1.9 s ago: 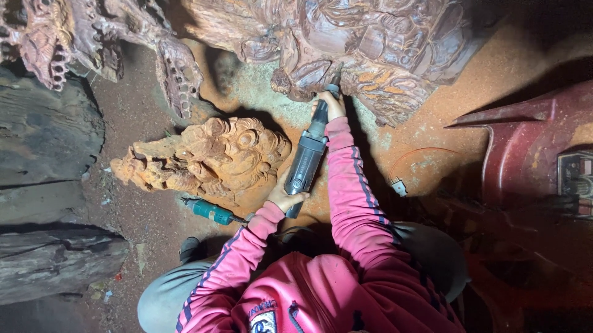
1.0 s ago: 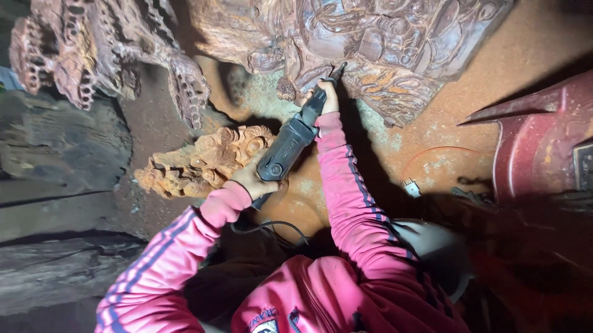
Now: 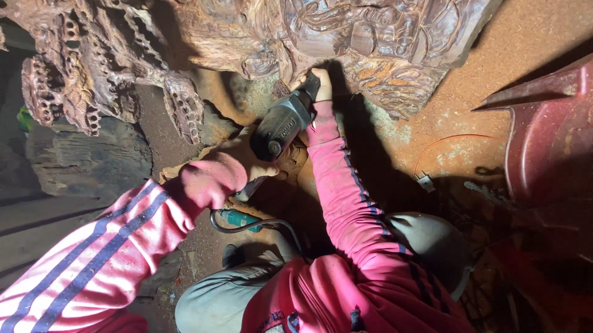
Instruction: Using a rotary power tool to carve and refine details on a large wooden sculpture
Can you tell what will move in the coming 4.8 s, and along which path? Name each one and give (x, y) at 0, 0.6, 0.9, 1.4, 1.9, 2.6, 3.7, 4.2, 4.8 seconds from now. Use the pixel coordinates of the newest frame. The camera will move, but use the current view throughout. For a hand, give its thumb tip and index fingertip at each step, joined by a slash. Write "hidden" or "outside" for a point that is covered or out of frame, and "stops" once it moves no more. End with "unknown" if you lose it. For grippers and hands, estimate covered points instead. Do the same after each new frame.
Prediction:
dark gray electric die grinder: (290, 117) (289, 130) (281, 159) (282, 193) (298, 224) (299, 209) (314, 149) (315, 156) (314, 158)
left hand: (280, 169)/(260, 125) (276, 186)/(257, 148) (271, 226)/(251, 183) (262, 277)/(253, 244) (270, 285)/(264, 261) (306, 269)/(295, 236) (342, 197)/(325, 181) (340, 205)/(322, 186) (336, 208)/(318, 188)
right hand: (312, 65)/(307, 72) (315, 73)/(310, 79) (305, 94)/(300, 88) (288, 134)/(285, 129) (307, 174)/(310, 168) (300, 146)/(296, 139) (288, 92)/(287, 95) (292, 102)/(292, 97) (292, 106)/(292, 102)

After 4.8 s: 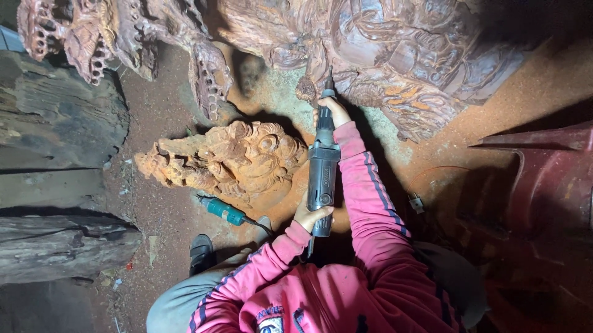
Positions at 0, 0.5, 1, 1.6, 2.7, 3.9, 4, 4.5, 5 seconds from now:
dark gray electric die grinder: (323, 157) (323, 159) (322, 154) (318, 165) (282, 134) (280, 137) (279, 138) (282, 135) (279, 140)
left hand: (333, 209)/(318, 186) (331, 209)/(316, 185) (332, 206)/(318, 183) (325, 216)/(312, 192) (267, 177)/(265, 140) (266, 184)/(262, 146) (261, 186)/(258, 145) (268, 182)/(264, 142) (265, 189)/(262, 148)
right hand: (316, 101)/(316, 98) (318, 101)/(316, 98) (315, 97)/(314, 100) (314, 109)/(313, 102) (315, 78)/(314, 86) (310, 81)/(312, 87) (307, 81)/(308, 88) (312, 78)/(313, 84) (308, 83)/(309, 88)

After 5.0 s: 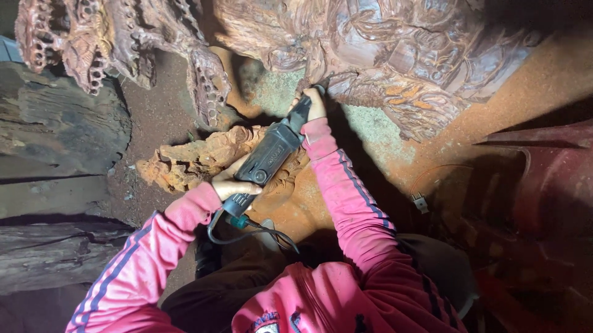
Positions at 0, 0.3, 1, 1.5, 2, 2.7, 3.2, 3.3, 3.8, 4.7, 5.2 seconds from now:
dark gray electric die grinder: (278, 144) (277, 145) (303, 221) (302, 245) (299, 262) (329, 202) (345, 159) (345, 160) (341, 156) (333, 158) (329, 155)
left hand: (264, 193)/(260, 153) (265, 193)/(260, 155) (259, 292)/(262, 253) (255, 301)/(256, 275) (257, 314)/(263, 300) (312, 244)/(303, 204) (325, 198)/(320, 164) (325, 197)/(320, 163) (322, 195)/(316, 161) (324, 202)/(317, 168) (318, 199)/(313, 167)
right hand: (304, 87)/(305, 92) (302, 87)/(303, 92) (330, 168)/(327, 172) (327, 200)/(329, 201) (325, 213)/(326, 214) (362, 164)/(365, 162) (383, 116)/(389, 115) (387, 116)/(392, 116) (381, 110)/(389, 107) (363, 108)/(378, 105) (359, 103)/(373, 102)

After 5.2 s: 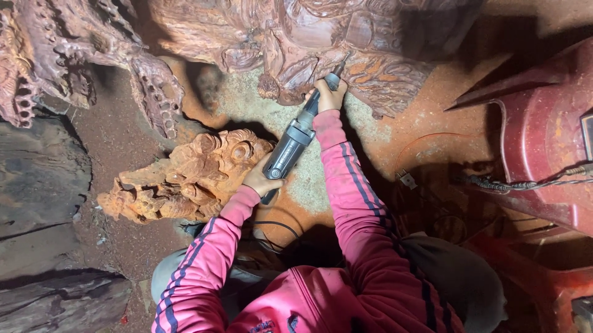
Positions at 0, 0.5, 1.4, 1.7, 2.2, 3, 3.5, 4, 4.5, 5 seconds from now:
dark gray electric die grinder: (296, 139) (297, 138) (303, 142) (301, 143) (300, 145) (302, 145) (302, 145) (305, 149) (301, 145) (300, 129)
left hand: (294, 185)/(284, 154) (292, 184)/(279, 154) (294, 188)/(282, 157) (293, 188)/(281, 158) (293, 191)/(281, 161) (297, 189)/(284, 160) (299, 191)/(284, 162) (294, 196)/(280, 164) (283, 194)/(273, 161) (278, 178)/(266, 146)
right hand: (316, 80)/(330, 77) (318, 82)/(330, 80) (324, 88)/(334, 88) (323, 89)/(336, 87) (317, 90)/(338, 83) (319, 89)/(337, 84) (317, 88)/(336, 82) (327, 96)/(342, 91) (327, 96)/(336, 98) (334, 85)/(333, 92)

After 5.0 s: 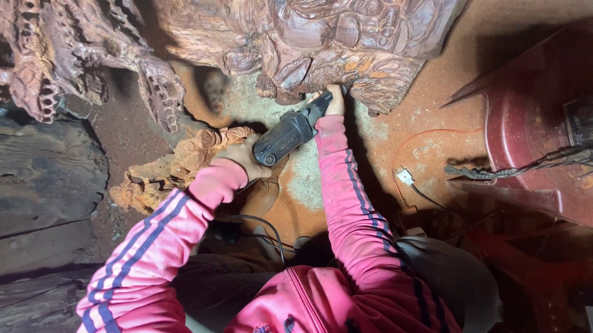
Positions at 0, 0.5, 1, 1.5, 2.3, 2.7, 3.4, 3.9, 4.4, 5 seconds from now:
dark gray electric die grinder: (294, 127) (295, 122) (294, 124) (295, 127) (295, 130) (294, 157) (309, 149) (310, 148) (313, 151) (310, 163)
left hand: (273, 174)/(261, 143) (274, 168)/(260, 140) (269, 171)/(258, 141) (276, 173)/(261, 145) (278, 176)/(262, 148) (277, 203)/(265, 173) (289, 192)/(279, 162) (290, 192)/(278, 164) (290, 194)/(283, 162) (292, 206)/(284, 178)
right hand: (327, 82)/(326, 90) (326, 79)/(326, 88) (325, 80)/(325, 90) (325, 81)/(325, 90) (324, 83)/(324, 92) (322, 102)/(325, 109) (342, 105)/(343, 111) (340, 105)/(340, 111) (349, 108)/(351, 113) (338, 118)/(344, 122)

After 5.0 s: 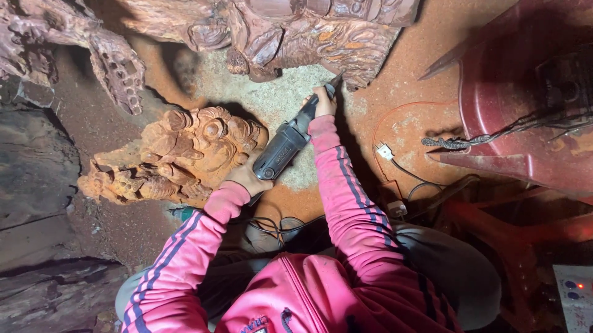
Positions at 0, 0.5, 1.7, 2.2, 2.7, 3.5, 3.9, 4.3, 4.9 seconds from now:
dark gray electric die grinder: (290, 138) (298, 145) (307, 154) (309, 158) (308, 156) (306, 152) (306, 153) (307, 152) (301, 149)
left hand: (275, 184)/(264, 156) (284, 190)/(273, 161) (305, 198)/(288, 172) (310, 200)/(292, 173) (307, 201)/(290, 173) (297, 196)/(282, 168) (298, 195)/(283, 167) (300, 195)/(284, 167) (287, 193)/(276, 163)
right hand: (316, 88)/(322, 93) (317, 92)/(325, 95) (318, 104)/(326, 102) (319, 106)/(328, 104) (320, 105)/(328, 103) stops

